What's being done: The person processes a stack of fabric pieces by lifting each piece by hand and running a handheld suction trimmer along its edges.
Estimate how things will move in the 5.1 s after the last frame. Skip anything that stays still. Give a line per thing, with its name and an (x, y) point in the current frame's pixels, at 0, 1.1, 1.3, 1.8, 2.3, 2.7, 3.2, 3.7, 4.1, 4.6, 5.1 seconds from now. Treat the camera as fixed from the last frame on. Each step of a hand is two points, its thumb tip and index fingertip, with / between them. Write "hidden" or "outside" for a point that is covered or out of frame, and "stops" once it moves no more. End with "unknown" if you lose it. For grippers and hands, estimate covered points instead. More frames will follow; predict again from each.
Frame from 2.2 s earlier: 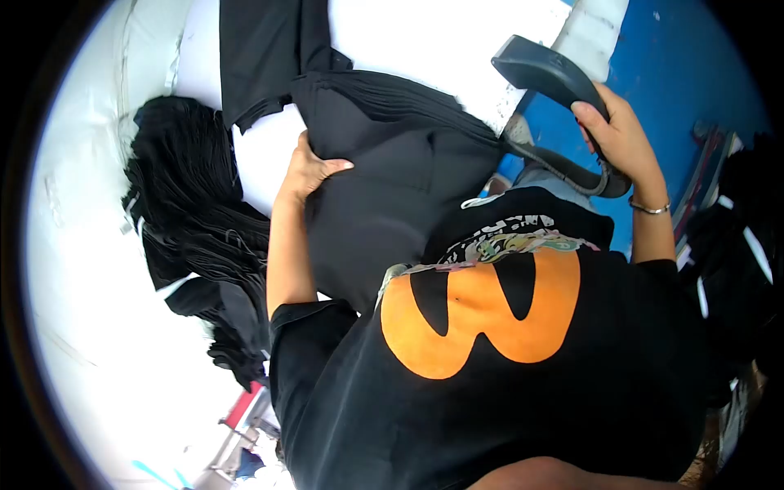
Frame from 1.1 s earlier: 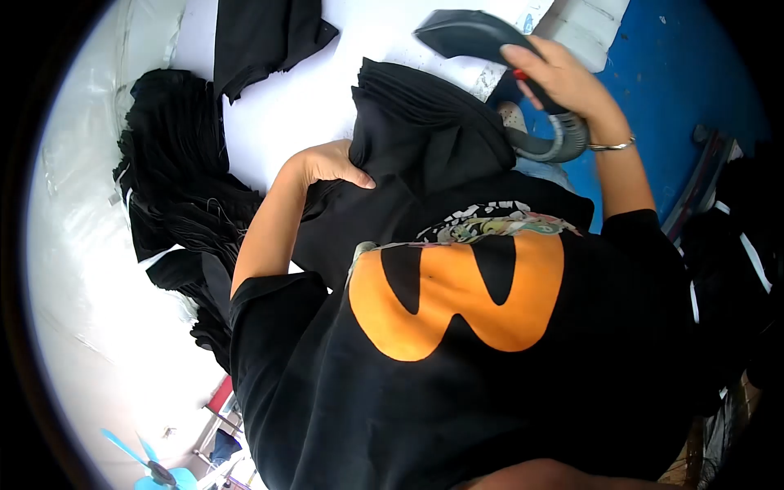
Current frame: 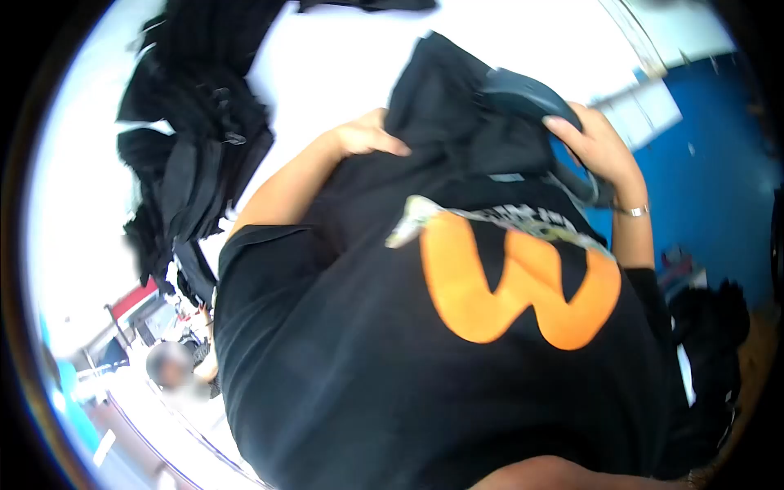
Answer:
dark gray handheld suction trimmer with hose: (539, 100) (493, 64) (520, 91) (481, 100) (515, 96) (521, 47) (515, 28) (494, 38) (500, 75) (498, 106) (575, 108)
stack of black fabric pieces: (416, 153) (218, 148) (209, 149) (199, 165) stops
stack of black fabric pieces: (365, 4) (365, 4) (365, 4) (365, 4) (365, 4) (365, 4) (365, 4) (365, 4) (365, 4) (365, 4) outside
left hand: (404, 156)/(418, 131) (189, 201)/(193, 197) (181, 208)/(186, 200) (112, 249)/(118, 240) (130, 317)/(129, 298) (173, 343)/(174, 326) (184, 343)/(184, 329) (164, 347)/(162, 336) (145, 337)/(141, 328) (102, 326)/(97, 322) outside
right hand: (546, 120)/(559, 131) (501, 67)/(510, 102) (529, 100)/(532, 132) (483, 122)/(494, 161) (524, 117)/(528, 145) (533, 60)/(541, 87) (532, 41)/(549, 72) (510, 58)/(522, 85) (514, 100)/(527, 125) (511, 144)/(523, 164) (576, 140)/(573, 155)

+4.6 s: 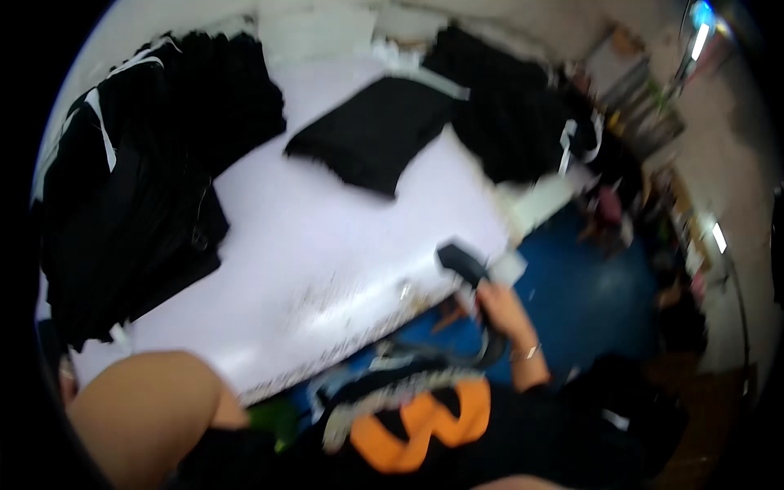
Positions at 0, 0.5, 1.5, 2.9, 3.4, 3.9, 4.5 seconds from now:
dark gray handheld suction trimmer with hose: (468, 267) (499, 266) (523, 240) (568, 287) (545, 250) (530, 246) (522, 268)
stack of black fabric pieces: (371, 131) (381, 123) (353, 172) (290, 229) (324, 257) (330, 298) (340, 296)
right hand: (479, 285)/(478, 299) (504, 281)/(499, 291) (527, 251)/(519, 264) (576, 295)/(560, 306) (555, 256)/(542, 271) (541, 252)/(529, 265) (524, 283)/(518, 282)

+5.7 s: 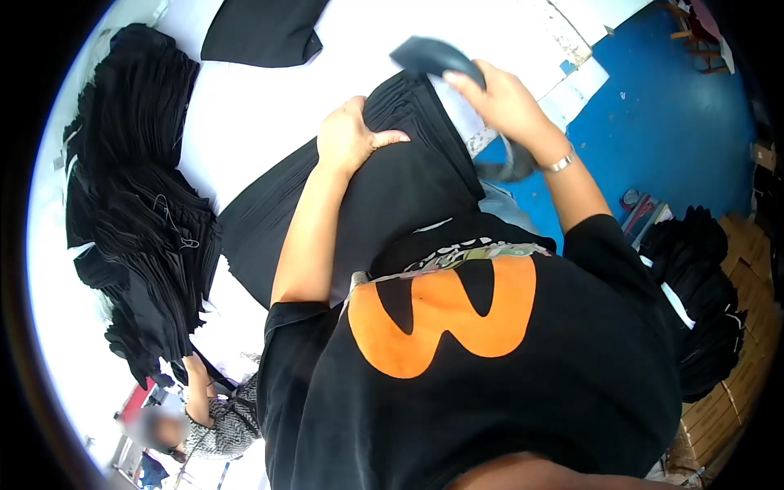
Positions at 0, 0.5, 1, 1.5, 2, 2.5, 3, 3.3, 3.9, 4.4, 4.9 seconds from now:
dark gray handheld suction trimmer with hose: (443, 61) (497, 53) (451, 91) (441, 86) (465, 112) (466, 92) (480, 124) (481, 131) (462, 103) (474, 115) (454, 102)
stack of black fabric pieces: (361, 196) (360, 154) (353, 177) (339, 187) (351, 191) (361, 184) (360, 183) (355, 188) (363, 184) (364, 183) (362, 194)
left hand: (407, 144)/(364, 112) (408, 78)/(368, 65) (396, 98)/(384, 81) (404, 115)/(388, 102) (417, 132)/(403, 122) (413, 123)/(401, 117) (399, 148)/(392, 147) (404, 142)/(396, 145) (403, 113)/(398, 106) (400, 117)/(394, 109) (403, 132)/(400, 133)
right hand: (448, 81)/(470, 83) (506, 76)/(515, 85) (457, 110)/(488, 104) (443, 105)/(477, 103) (475, 131)/(496, 128) (474, 117)/(498, 116) (486, 145)/(510, 142) (487, 142)/(507, 139) (469, 128)/(498, 126) (476, 134)/(504, 131) (463, 131)/(493, 128)

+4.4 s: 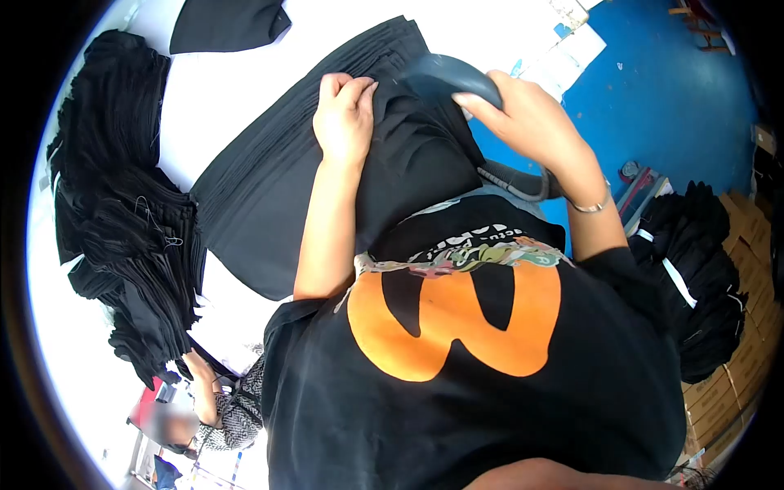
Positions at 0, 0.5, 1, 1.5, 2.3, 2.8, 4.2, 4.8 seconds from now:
dark gray handheld suction trimmer with hose: (456, 80) (432, 66) (458, 92) (434, 62) (455, 72) (456, 87) (438, 100) (457, 115)
stack of black fabric pieces: (339, 163) (336, 175) (337, 171) (337, 168) (339, 174) (339, 173) (331, 190) (342, 183)
left hand: (375, 88)/(368, 80) (377, 104)/(375, 105) (378, 96)/(370, 91) (377, 93)/(370, 84) (377, 97)/(372, 96) (384, 130)/(377, 136) (358, 112)/(355, 120) (370, 126)/(365, 128)
right hand: (458, 101)/(491, 97) (443, 98)/(479, 94) (462, 118)/(494, 112) (446, 91)/(478, 87) (464, 96)/(478, 96) (459, 115)/(493, 102) (443, 124)/(482, 113) (454, 132)/(490, 122)

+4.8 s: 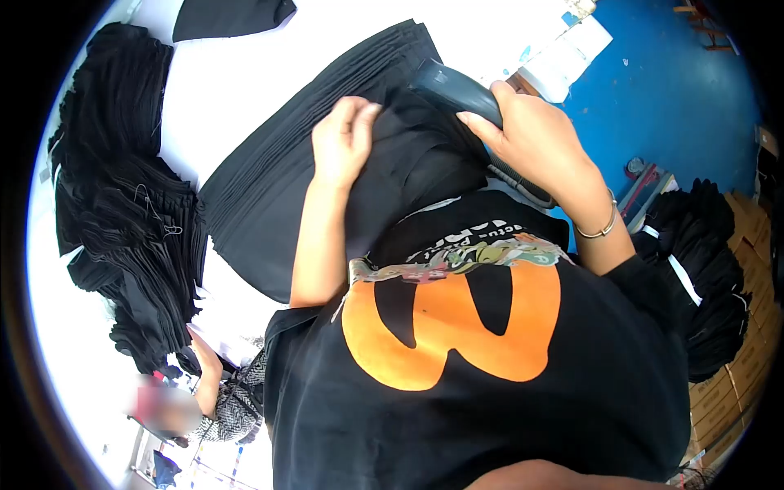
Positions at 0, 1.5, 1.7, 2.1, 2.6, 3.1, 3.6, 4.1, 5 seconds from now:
dark gray handheld suction trimmer with hose: (463, 94) (445, 39) (469, 59) (449, 46) (460, 37) (475, 43) (440, 24) (455, 37) (441, 33)
stack of black fabric pieces: (343, 165) (352, 151) (354, 146) (357, 138) (356, 129) (357, 130) (351, 124) (346, 125) (341, 130)
left hand: (372, 108)/(368, 109) (376, 71)/(370, 60) (369, 71)/(366, 60) (370, 67)/(366, 64) (376, 62)/(370, 59) (375, 61)/(369, 54) (368, 56)/(357, 48) (381, 61)/(363, 55) (364, 63)/(357, 60)
right hand: (460, 110)/(497, 102) (455, 63)/(481, 63) (477, 76)/(505, 74) (460, 65)/(487, 51) (476, 53)/(492, 48) (490, 54)/(498, 52) (455, 41)/(471, 35) (471, 49)/(490, 48) (452, 44)/(474, 42)

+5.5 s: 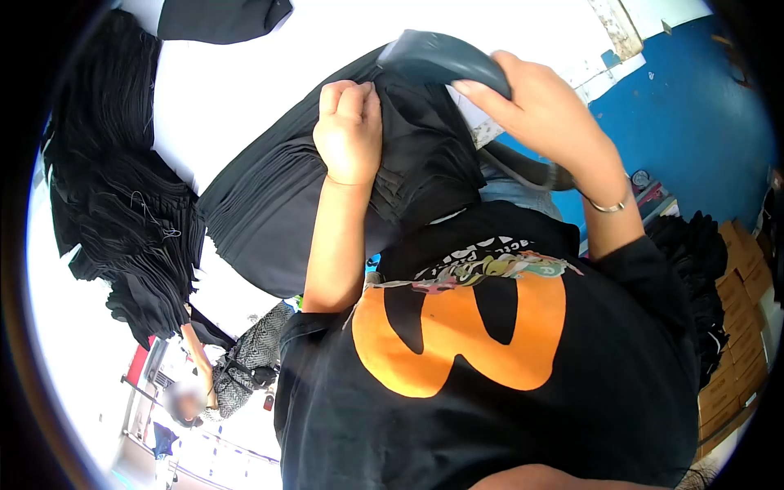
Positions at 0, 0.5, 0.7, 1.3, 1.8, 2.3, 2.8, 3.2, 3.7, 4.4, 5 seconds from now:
dark gray handheld suction trimmer with hose: (451, 61) (478, 75) (464, 59) (486, 94) (470, 74) (471, 89) (457, 83) (479, 24) (476, 60) (464, 84) (516, 91)
left hand: (373, 91)/(369, 89) (367, 130)/(368, 129) (374, 88)/(359, 80) (374, 103)/(362, 89) (387, 103)/(384, 107) (377, 87)/(377, 76) (394, 72)/(384, 49) (404, 66)/(404, 56) (390, 60)/(392, 52) (381, 92)/(375, 82) (385, 107)/(364, 106)
right hand: (465, 90)/(496, 81) (495, 106)/(508, 90) (485, 97)/(498, 86) (497, 126)/(509, 114) (485, 98)/(499, 96) (484, 114)/(500, 96) (473, 113)/(490, 95) (496, 40)/(508, 68) (491, 71)/(509, 91) (473, 107)/(495, 99) (530, 124)/(538, 112)

